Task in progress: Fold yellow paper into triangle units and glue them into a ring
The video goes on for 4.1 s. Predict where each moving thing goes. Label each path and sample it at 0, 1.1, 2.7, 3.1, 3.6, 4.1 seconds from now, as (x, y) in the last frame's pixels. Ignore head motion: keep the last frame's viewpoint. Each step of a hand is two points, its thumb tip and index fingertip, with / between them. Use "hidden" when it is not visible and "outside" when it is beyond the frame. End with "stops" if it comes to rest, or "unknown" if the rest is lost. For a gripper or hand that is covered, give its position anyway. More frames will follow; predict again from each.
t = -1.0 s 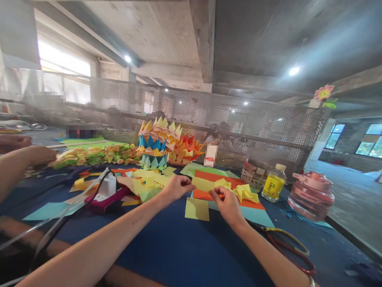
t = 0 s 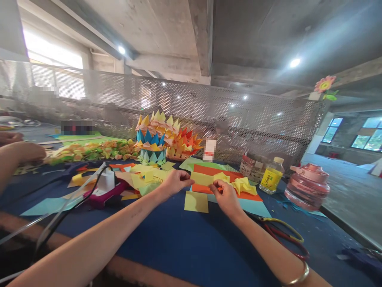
left hand: (198, 181)/(188, 185) (200, 186)/(195, 185) (202, 190)/(202, 188) (202, 190)/(204, 189) (202, 190)/(202, 187) (202, 189)/(200, 188)
right hand: (210, 184)/(211, 190) (204, 186)/(207, 191) (200, 189)/(199, 185) (199, 190)/(198, 190) stops

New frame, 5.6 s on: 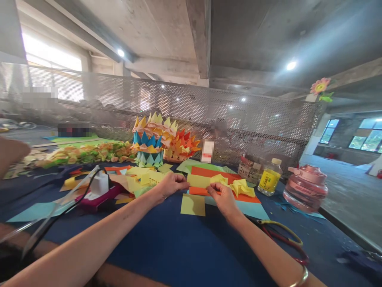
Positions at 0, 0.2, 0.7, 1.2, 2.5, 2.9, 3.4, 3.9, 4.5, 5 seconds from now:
yellow origami paper: (199, 181) (198, 180) (197, 181) (195, 185) (191, 199) (190, 202) (192, 212) stops
left hand: (195, 184)/(187, 187) (191, 172)/(190, 181) (192, 177)/(192, 180) (193, 189)/(195, 185) unknown
right hand: (206, 186)/(206, 190) (207, 185)/(207, 191) (206, 186)/(206, 191) (206, 187)/(204, 190) (199, 199)/(197, 205) (199, 204)/(197, 207) (199, 216)/(198, 218) (192, 210)/(197, 215) (192, 213)/(199, 215) (193, 214)/(198, 215)

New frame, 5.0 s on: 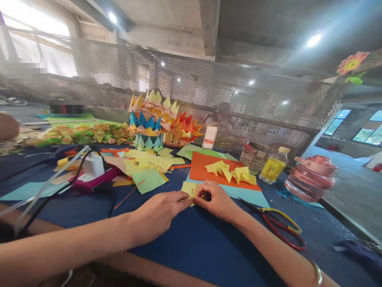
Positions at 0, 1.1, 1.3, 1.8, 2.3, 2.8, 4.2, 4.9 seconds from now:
left hand: (172, 207)/(193, 208) (173, 211)/(195, 206) (174, 211)/(194, 206) (173, 211)/(191, 203) (173, 212)/(193, 205) (173, 211)/(194, 203) (170, 211)/(196, 207) (166, 212)/(196, 205)
right hand: (194, 199)/(198, 201) (195, 200)/(199, 201) (195, 199)/(199, 200) (195, 198)/(199, 201) (195, 198)/(199, 200) (194, 198)/(198, 200) (190, 195)/(196, 190) (196, 192)/(196, 188)

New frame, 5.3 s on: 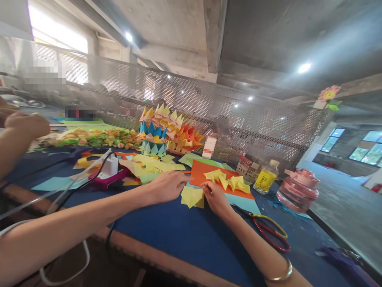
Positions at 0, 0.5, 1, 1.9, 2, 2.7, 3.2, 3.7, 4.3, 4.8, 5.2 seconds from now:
left hand: (184, 184)/(195, 182) (196, 190)/(202, 181) (191, 188)/(196, 178) (186, 193)/(189, 201) (183, 194)/(186, 201) (179, 192)/(186, 201) (186, 202)/(186, 206) (189, 200)/(187, 203) (189, 202)/(187, 205) (189, 202)/(187, 204) (184, 204)/(185, 211)
right hand: (204, 185)/(201, 189) (198, 188)/(200, 179) (202, 183)/(207, 177) (201, 186)/(200, 185) (197, 195)/(197, 190) (197, 210)/(196, 202) (194, 208)/(195, 208) (191, 202)/(195, 206) stops

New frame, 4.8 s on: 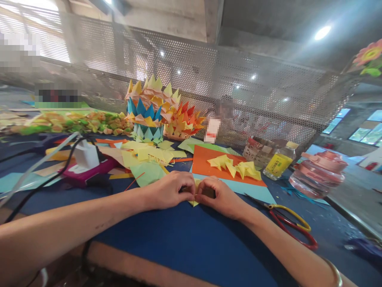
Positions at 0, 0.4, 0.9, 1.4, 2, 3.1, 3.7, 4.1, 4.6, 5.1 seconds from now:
yellow origami paper: (195, 197) (196, 196) (192, 193) (192, 193) (196, 196) (196, 194) (198, 189) (202, 178) stops
left hand: (194, 196)/(192, 198) (189, 199)/(189, 207) (179, 214)/(198, 211) (175, 215)/(194, 212) (167, 218)/(197, 208) (174, 201)/(199, 192) (196, 186)/(196, 177) (199, 178)/(193, 168) (204, 175)/(198, 172) (203, 177)/(197, 171)
right hand: (195, 197)/(199, 199) (195, 198)/(200, 198) (194, 198)/(200, 197) (195, 199)/(200, 195) (206, 196)/(201, 190) (203, 194)/(199, 188) (206, 191)/(203, 180) (204, 180)/(206, 174) stops

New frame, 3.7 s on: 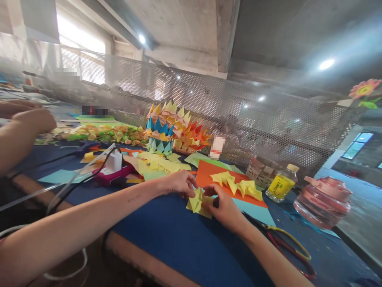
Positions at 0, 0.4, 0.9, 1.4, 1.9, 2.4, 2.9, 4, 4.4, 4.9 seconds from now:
yellow origami paper: (198, 200) (202, 190) (203, 190) (203, 189) (203, 191) (202, 195) (201, 195) (198, 196) (199, 199) (198, 200)
left hand: (196, 197)/(197, 189) (200, 190)/(195, 181) (204, 187)/(199, 184) (203, 189)/(198, 184) (203, 192)/(198, 187) (201, 193)/(198, 188) (207, 188)/(202, 183) (205, 190)/(201, 194) (204, 191)/(200, 194) (203, 191)/(198, 192)
right hand: (205, 204)/(203, 192) (203, 192)/(207, 187) (204, 191)/(206, 186) (204, 189)/(204, 187) (210, 183)/(203, 194) (207, 187)/(203, 194) (206, 189)/(204, 196) (205, 190)/(203, 198) (206, 190)/(203, 198) (205, 189)/(207, 202)

